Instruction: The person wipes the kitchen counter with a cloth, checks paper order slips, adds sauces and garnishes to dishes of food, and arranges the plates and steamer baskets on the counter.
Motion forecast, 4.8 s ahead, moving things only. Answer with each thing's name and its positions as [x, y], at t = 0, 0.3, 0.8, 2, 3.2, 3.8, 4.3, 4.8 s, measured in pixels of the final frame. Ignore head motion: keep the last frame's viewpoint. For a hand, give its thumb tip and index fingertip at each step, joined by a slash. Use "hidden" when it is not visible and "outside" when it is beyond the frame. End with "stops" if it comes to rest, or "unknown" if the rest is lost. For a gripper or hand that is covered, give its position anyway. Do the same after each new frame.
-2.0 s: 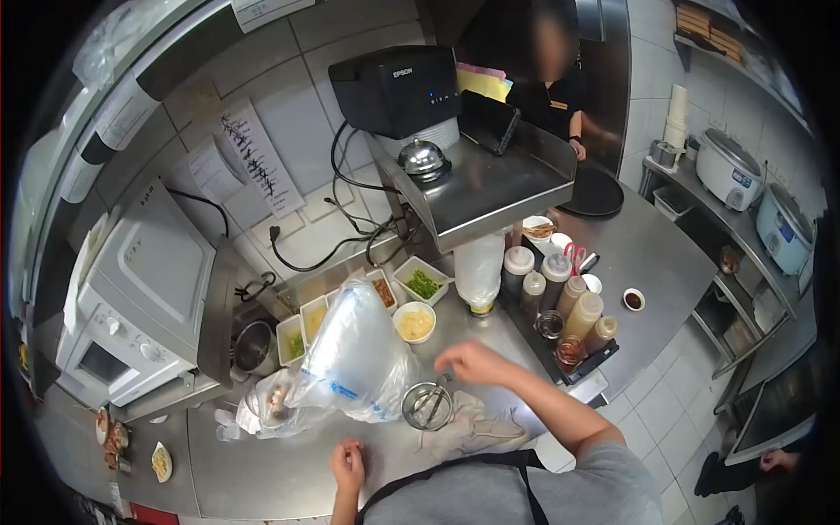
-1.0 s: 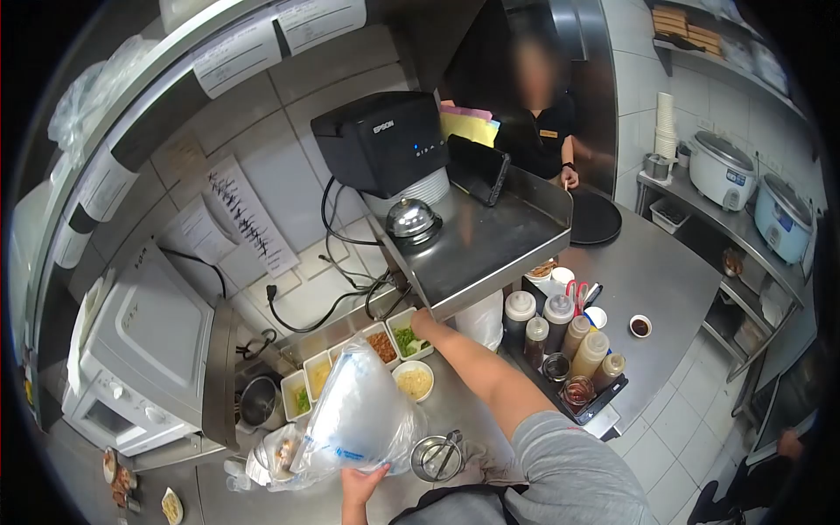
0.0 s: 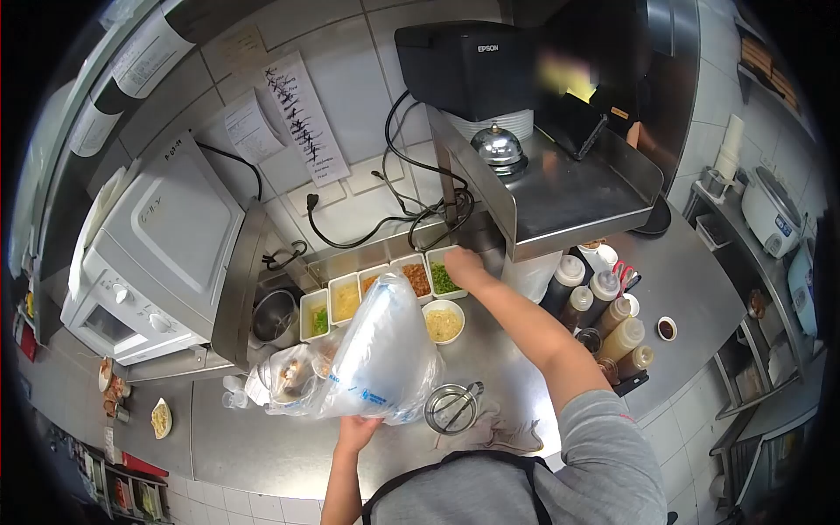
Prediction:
large clear plastic bag with blue print: [383, 352] [384, 351] [392, 346] [453, 344] [515, 315] [527, 282] [515, 275] [506, 272]
smaller clear plastic bag with blue print: [530, 278] [530, 278] [526, 280] [568, 319] [573, 320] [568, 324] [550, 295] [537, 285]
left hand: [386, 415]/[374, 395] [379, 413]/[370, 389] [383, 409]/[379, 386] [428, 398]/[423, 372] [502, 361]/[485, 327] [520, 304]/[489, 284] [509, 293]/[481, 264] [425, 304]/[428, 297]
right hand: [453, 268]/[452, 266] [443, 284]/[446, 275] [517, 234]/[532, 211] [566, 310]/[586, 280] [564, 328]/[588, 308] [555, 338]/[588, 316] [539, 303]/[567, 284] [529, 282]/[558, 263]

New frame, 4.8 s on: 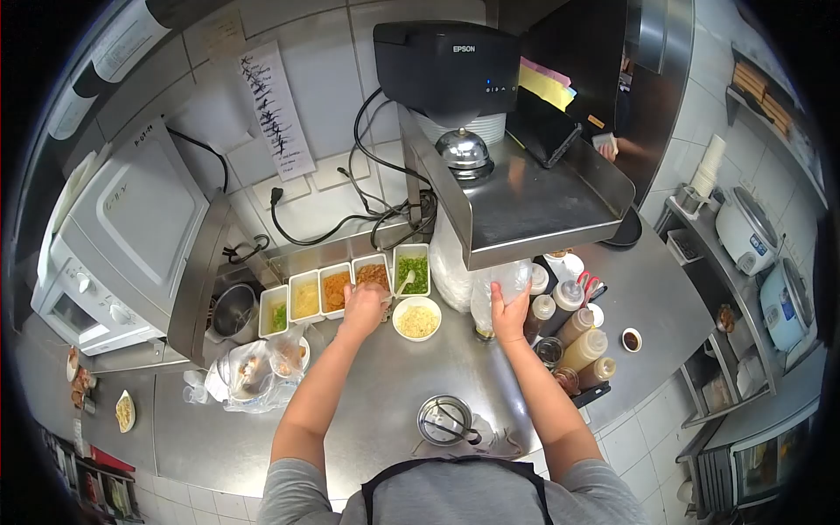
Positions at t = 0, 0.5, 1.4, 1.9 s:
left hand: [384, 305]/[388, 298] [407, 297]/[406, 293] [416, 417]/[410, 386] [457, 440]/[434, 390]
right hand: [490, 288]/[521, 271] [489, 286]/[522, 271] [568, 510]/[587, 504] [523, 477]/[536, 465]

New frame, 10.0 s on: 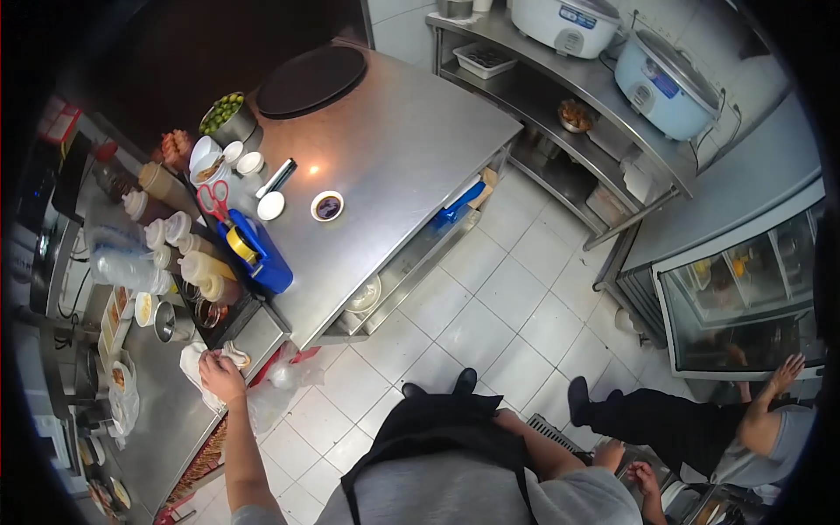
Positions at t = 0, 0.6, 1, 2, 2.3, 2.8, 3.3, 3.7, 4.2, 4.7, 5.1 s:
right hand: [490, 418]/[490, 419] [394, 450]/[398, 443] [413, 281]/[411, 289] [426, 275]/[441, 280] [406, 261]/[417, 260] [415, 274]/[431, 269] [429, 265]/[446, 263] [420, 268]/[436, 269] [433, 265]/[448, 274] [427, 274]/[445, 280] [429, 281]/[441, 285]

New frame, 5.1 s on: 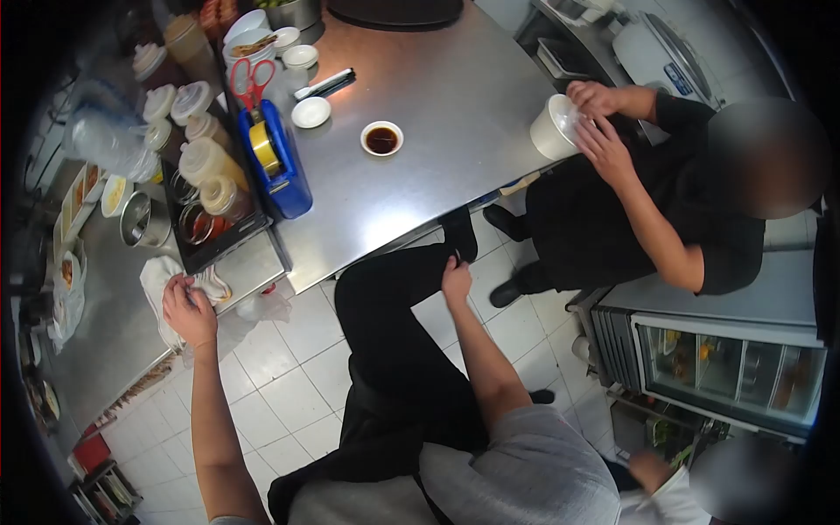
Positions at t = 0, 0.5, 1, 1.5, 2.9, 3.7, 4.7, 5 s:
left hand: [192, 291]/[189, 281] [193, 290]/[190, 282] [190, 295]/[186, 288] [187, 297]/[181, 290] [197, 296]/[186, 286] [334, 414]/[321, 399] unknown
right hand: [449, 256]/[456, 263] [448, 270]/[451, 269] [458, 277]/[457, 282] [460, 255]/[463, 258] [419, 335]/[415, 327] unknown

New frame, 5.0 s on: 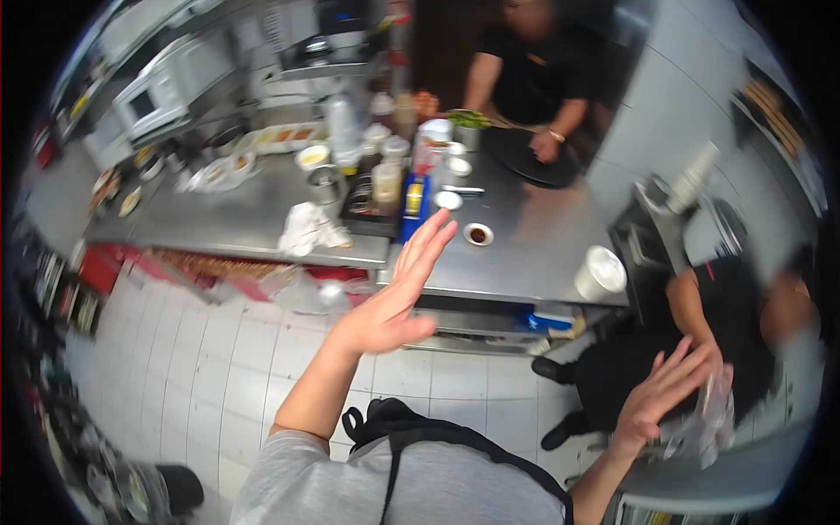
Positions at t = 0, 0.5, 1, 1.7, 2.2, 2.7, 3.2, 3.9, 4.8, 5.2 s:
white wiping cloth: [311, 231] [315, 230] [304, 193] [518, 209] [525, 205] [585, 225] [565, 251] stops
left hand: [420, 336]/[447, 227] [329, 239]/[303, 212] [304, 190]/[303, 182] [457, 226]/[464, 215] [463, 202]/[463, 193] [463, 207]/[464, 199] [475, 229]/[487, 209] [473, 237]/[491, 227] [432, 167]/[431, 153] [341, 150]/[335, 146]
right hand: [651, 446]/[708, 367] [464, 321]/[503, 288] [422, 276]/[464, 262] [515, 186]/[522, 183] [514, 198]/[514, 188] [575, 207]/[589, 207] [555, 233]/[570, 231] [551, 246]/[563, 238] unknown

